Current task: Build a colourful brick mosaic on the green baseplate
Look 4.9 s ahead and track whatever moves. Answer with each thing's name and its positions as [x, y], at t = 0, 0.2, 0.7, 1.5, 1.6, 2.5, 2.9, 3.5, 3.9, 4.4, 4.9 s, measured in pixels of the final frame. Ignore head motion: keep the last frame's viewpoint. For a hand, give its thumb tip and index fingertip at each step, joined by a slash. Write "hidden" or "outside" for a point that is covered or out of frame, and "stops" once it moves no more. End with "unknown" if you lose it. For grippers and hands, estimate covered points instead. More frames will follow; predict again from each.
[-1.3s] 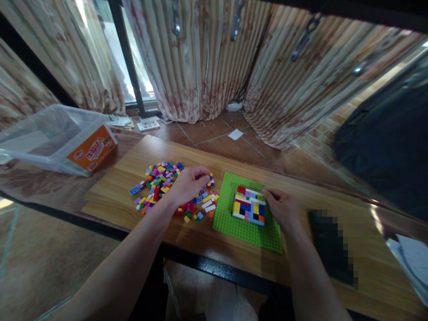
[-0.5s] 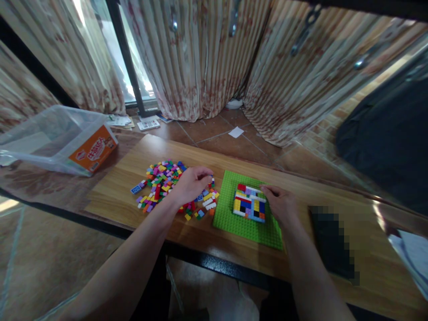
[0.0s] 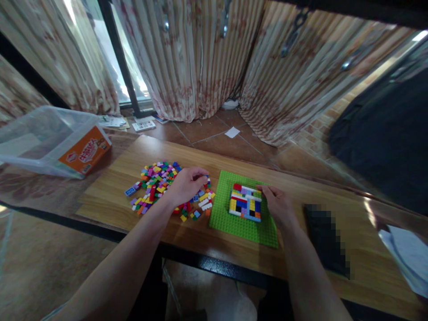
small orange brick: [208, 212] [208, 212] [208, 212] [208, 212] [208, 212] [210, 209] [250, 190] [254, 193] stops
right hand: [262, 187]/[255, 189] [262, 191]/[255, 191] [260, 192]/[255, 192] [265, 189]/[259, 187] [267, 186]/[262, 182] [208, 214]/[209, 210] [248, 192]/[249, 189] [250, 194]/[252, 191] [251, 197]/[250, 193] stops

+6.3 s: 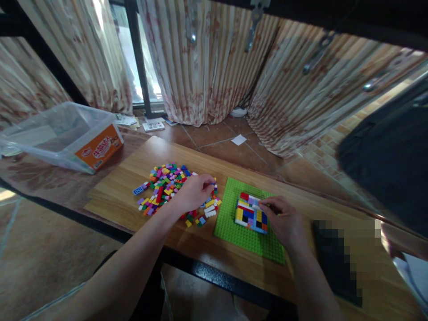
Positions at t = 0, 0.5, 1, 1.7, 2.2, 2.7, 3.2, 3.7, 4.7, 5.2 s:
left hand: [211, 186]/[217, 187] [211, 187]/[217, 188] [211, 187]/[216, 191] [212, 189]/[216, 192] [212, 189]/[216, 192] [212, 190]/[216, 193] [212, 190]/[217, 192] [213, 190]/[217, 192] [212, 190]/[215, 192] [213, 203]/[220, 199]
right hand: [261, 204]/[259, 206] [261, 204]/[259, 206] [261, 204]/[260, 201] [261, 204]/[258, 204] [269, 203]/[266, 201] [261, 202]/[264, 202] [261, 203]/[263, 202] [260, 201]/[264, 201] [237, 214]/[251, 190] [242, 219]/[247, 191]

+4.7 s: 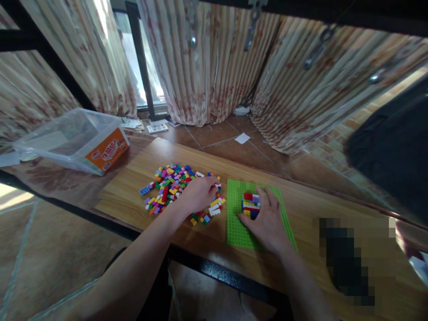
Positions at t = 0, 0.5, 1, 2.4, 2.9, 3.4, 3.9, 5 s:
left hand: [216, 188]/[218, 190] [217, 201]/[224, 197] [210, 198]/[220, 197] [240, 193]/[239, 191] [239, 193]/[238, 190] [238, 194]/[238, 192] [236, 196]/[237, 193] [223, 185]/[225, 183]
right hand: [241, 212]/[255, 188] [246, 217]/[251, 189] [253, 209]/[261, 185] [275, 206]/[274, 204] [272, 207]/[269, 207] [271, 206]/[268, 207] [270, 207]/[267, 208] [275, 201]/[269, 198]

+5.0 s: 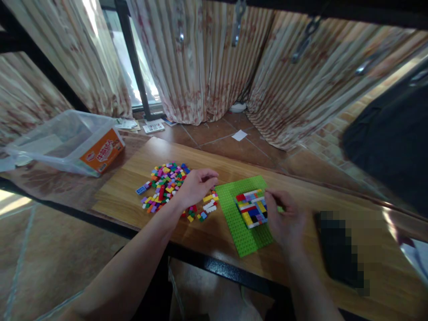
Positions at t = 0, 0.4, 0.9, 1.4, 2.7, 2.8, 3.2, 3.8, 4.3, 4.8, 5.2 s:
light blue brick: [203, 215] [203, 215] [203, 215] [214, 209] [228, 201] [226, 202] [218, 212] stops
small lavender brick: hidden hidden hidden hidden hidden hidden hidden hidden [237, 201] [252, 198] [277, 204]
left hand: [218, 181]/[221, 180] [216, 180]/[219, 179] [215, 181]/[219, 180] [201, 195]/[208, 189] [226, 202]/[233, 195] [218, 194]/[223, 189] [201, 190]/[206, 184] [209, 190]/[214, 186] [238, 204]/[241, 194] [234, 199]/[236, 192] [230, 192]/[231, 187]
right hand: [269, 195]/[264, 192] [218, 214]/[209, 209] [208, 221]/[200, 210] [217, 213]/[212, 206] [227, 206]/[226, 197] [226, 207]/[226, 199] [220, 216]/[217, 211] [223, 211]/[219, 205] [235, 207]/[235, 197] [251, 202]/[255, 195] [276, 207]/[276, 206]

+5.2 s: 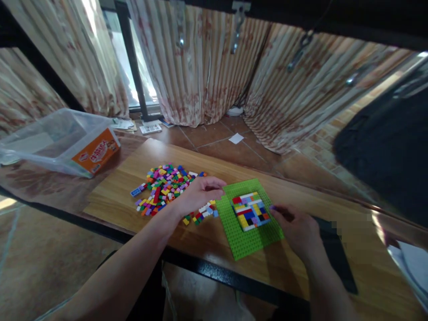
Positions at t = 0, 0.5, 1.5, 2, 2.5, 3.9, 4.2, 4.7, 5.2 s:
small lavender brick: [272, 208] [263, 210] [262, 210] [261, 211] hidden hidden hidden hidden hidden
left hand: [227, 195]/[228, 190] [225, 195]/[228, 190] [224, 196]/[227, 192] [224, 196]/[228, 193] [212, 184]/[215, 180] [147, 200]/[150, 197] [155, 192]/[159, 189] [163, 177]/[162, 170] [150, 179]/[159, 178]
right hand: [272, 210]/[272, 210] [264, 210]/[264, 212] [262, 209]/[262, 212] [261, 209]/[261, 213] [268, 202]/[266, 203] [247, 217]/[255, 194] stops

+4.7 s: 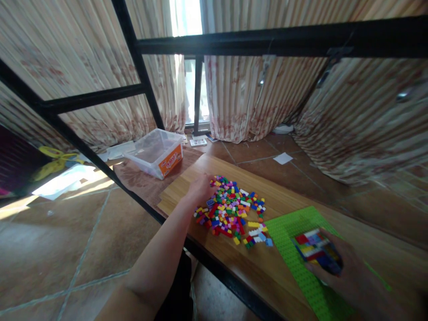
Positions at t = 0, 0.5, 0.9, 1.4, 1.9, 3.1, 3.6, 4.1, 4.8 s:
green baseplate with brick mosaic: [317, 259] [317, 259] [317, 260] [317, 260] [316, 257] [331, 256] stops
left hand: [216, 188]/[215, 182] [208, 188]/[213, 188] [205, 191]/[211, 189] [208, 191]/[209, 192] [220, 186]/[220, 187] [306, 230]/[297, 240] [289, 207]/[280, 215] [275, 198]/[270, 202] [285, 220]/[280, 223]
right hand: [308, 259]/[319, 232] [310, 257]/[319, 232] [309, 258]/[319, 231] [309, 257]/[319, 231] [309, 254]/[318, 232] [306, 235]/[298, 247] [291, 235]/[286, 244] [264, 226]/[262, 221] [290, 219]/[281, 225]

